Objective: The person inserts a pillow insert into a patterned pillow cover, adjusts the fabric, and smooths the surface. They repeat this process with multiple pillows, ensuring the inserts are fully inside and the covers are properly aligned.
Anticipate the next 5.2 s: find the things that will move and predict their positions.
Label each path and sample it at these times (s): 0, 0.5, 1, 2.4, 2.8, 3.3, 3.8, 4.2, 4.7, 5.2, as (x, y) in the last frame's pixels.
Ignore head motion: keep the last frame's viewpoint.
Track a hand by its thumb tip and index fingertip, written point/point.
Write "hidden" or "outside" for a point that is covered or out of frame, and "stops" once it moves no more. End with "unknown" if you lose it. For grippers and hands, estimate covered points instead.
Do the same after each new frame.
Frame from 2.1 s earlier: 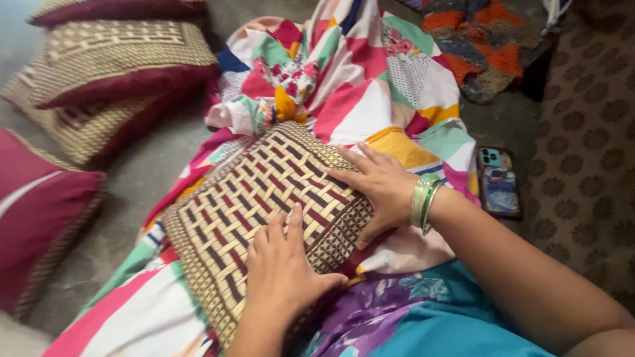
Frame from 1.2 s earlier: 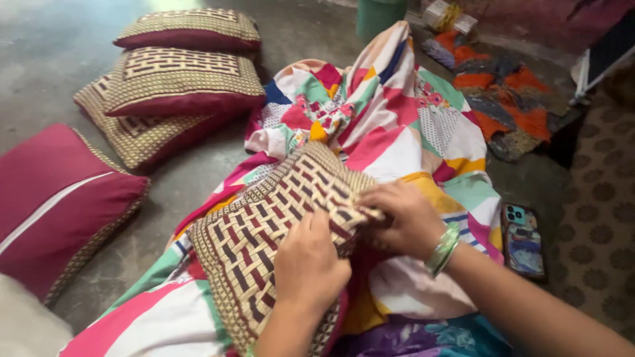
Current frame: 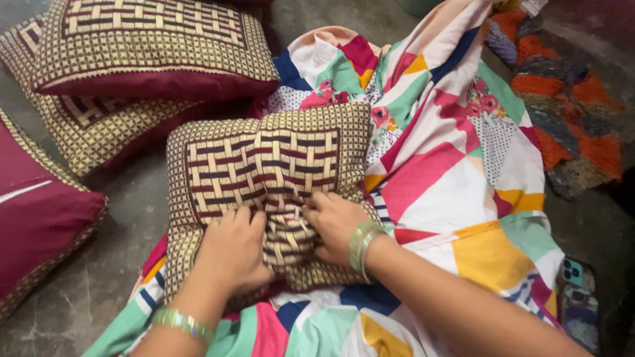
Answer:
maroon cushion with woven-pattern front: (268, 198) (273, 211) (270, 225) (271, 224) (270, 210) (270, 206) (276, 227) (273, 210) (279, 216) (270, 231)
left hand: (272, 261)/(260, 224) (273, 283)/(256, 229) (313, 312)/(293, 237) (235, 330)/(215, 250) (222, 285)/(213, 264) (237, 296)/(213, 249) (217, 335)/(188, 270) (209, 313)/(199, 264) (221, 318)/(193, 256) (224, 324)/(183, 284)
right hand: (318, 251)/(306, 214) (319, 267)/(320, 212) (335, 294)/(345, 207) (304, 302)/(309, 232) (282, 281)/(297, 246) (277, 283)/(291, 226) (245, 316)/(246, 251) (230, 293)/(239, 251) (237, 319)/(238, 262) (333, 285)/(359, 209)

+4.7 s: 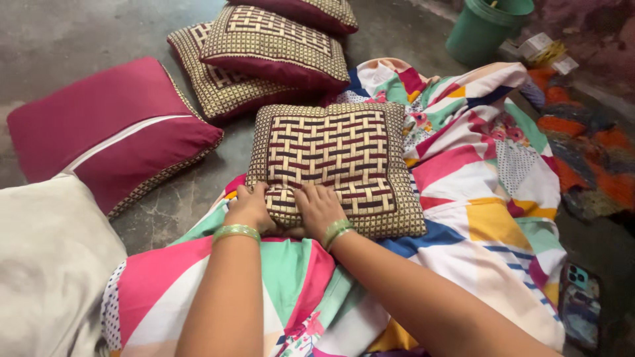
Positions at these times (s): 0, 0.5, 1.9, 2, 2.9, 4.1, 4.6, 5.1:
maroon cushion with woven-pattern front: (332, 167) (326, 171) (384, 159) (385, 182) (362, 182) (333, 203) (330, 202) (316, 209)
left hand: (275, 232)/(264, 185) (278, 234)/(254, 201) (362, 179)/(328, 105) (371, 182)/(351, 120) (398, 175)/(370, 132) (416, 217)/(397, 149) (405, 232)/(408, 158) (397, 218)/(388, 179)
right hand: (287, 233)/(297, 193) (365, 216)/(392, 170) (497, 149)/(464, 144) (493, 148)/(467, 151) (491, 119)/(472, 100) (404, 183)/(448, 143) (392, 210)/(425, 167) (384, 207)/(399, 186)

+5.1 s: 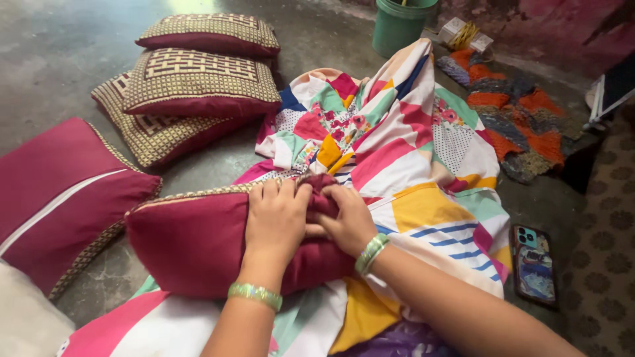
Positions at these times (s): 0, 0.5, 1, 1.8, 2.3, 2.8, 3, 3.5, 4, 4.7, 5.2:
maroon cushion with woven-pattern front: (243, 238) (248, 233) (239, 276) (250, 254) (258, 300) (246, 273) (240, 268) (245, 284) (247, 311) (262, 279) (262, 289)
left hand: (323, 227)/(305, 192) (128, 212)/(88, 209) (190, 321)/(198, 252) (225, 216)/(197, 229) outside/(183, 312) (245, 344)/(225, 297) (249, 335)/(233, 293) (252, 345)/(236, 285) outside/(162, 337) (225, 252)/(226, 261) (159, 246)/(183, 244)
right hand: (315, 217)/(324, 194) (311, 211)/(361, 134) (289, 324)/(278, 244) (258, 259)/(268, 209) outside/(315, 262) outside/(267, 287) outside/(259, 284) (283, 355)/(275, 286) outside/(228, 295) outside/(242, 267) (316, 246)/(342, 209)

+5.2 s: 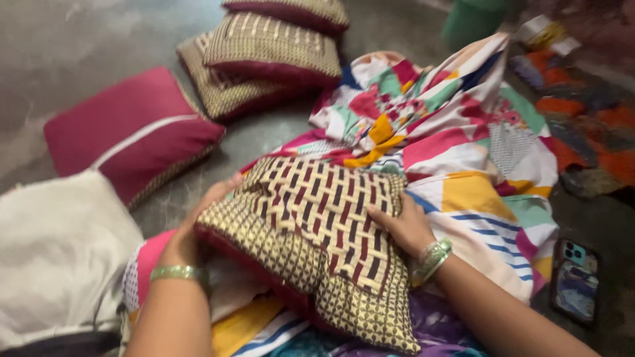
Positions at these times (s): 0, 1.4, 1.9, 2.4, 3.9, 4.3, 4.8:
maroon cushion with woven-pattern front: (313, 238) (343, 155) (324, 192) (324, 178) (306, 166) (317, 172) (343, 205)
left hand: (237, 180)/(251, 186) (322, 141)/(280, 107) (296, 169)/(283, 181) (294, 153)/(284, 165) (298, 110)/(285, 120) (312, 134)/(299, 140) (343, 180)/(322, 173)
right hand: (368, 212)/(397, 186) (383, 135)/(394, 97) (351, 159)/(364, 170) (366, 148)/(364, 142) (301, 110)/(311, 111) (318, 139)/(325, 129) (334, 187)/(334, 164)

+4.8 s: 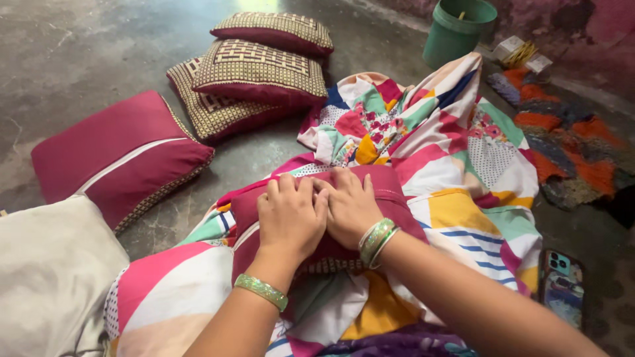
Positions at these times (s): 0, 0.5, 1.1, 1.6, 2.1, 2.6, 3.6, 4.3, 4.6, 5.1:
maroon cushion with woven-pattern front: (325, 218) (312, 203) (305, 188) (320, 239) (318, 217) (312, 205) (323, 221) (327, 219) (318, 205) (315, 222)
left hand: (324, 193)/(304, 187) (303, 161)/(293, 169) (293, 141)/(278, 136) (337, 221)/(310, 225) (319, 195)/(299, 191) (305, 176)/(286, 171) (268, 204)/(236, 213) (292, 255)/(262, 193) (335, 254)/(303, 182) (299, 235)/(261, 187)
right hand: (317, 200)/(315, 177) (302, 166)/(306, 167) (293, 148)/(296, 125) (327, 232)/(329, 212) (311, 201)/(311, 186) (302, 182)/(307, 164) (372, 188)/(391, 184) (368, 217)/(375, 167) (322, 237)/(330, 174) (334, 204)/(351, 164)

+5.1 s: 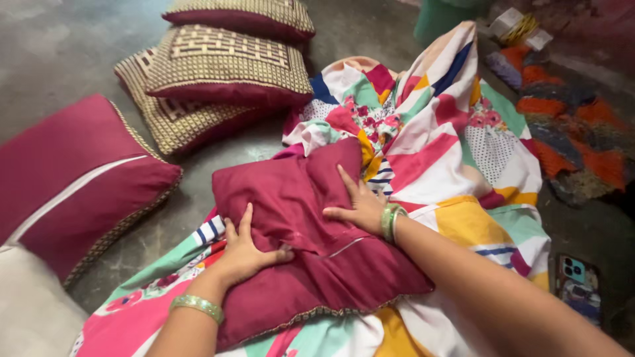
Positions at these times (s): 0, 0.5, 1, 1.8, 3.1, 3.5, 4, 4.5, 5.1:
maroon cushion with woven-pattern front: (308, 238) (314, 240) (304, 230) (310, 221) (306, 237) (305, 240) (308, 238) (307, 240) (313, 227)
left hand: (292, 258)/(244, 203) (276, 327)/(244, 238) (309, 281)/(285, 239) (256, 217)/(246, 221) (239, 199)/(206, 204) (218, 196)/(221, 199) (256, 186)/(254, 184) (233, 195)/(219, 195) (292, 207)/(278, 208)
right hand: (327, 215)/(343, 166) (387, 279)/(366, 196) (348, 261)/(330, 207) (364, 182)/(355, 179) (356, 175)/(364, 164) (360, 158)/(351, 161) (321, 185)/(318, 178) (341, 178)/(353, 174) (319, 203)/(330, 200)

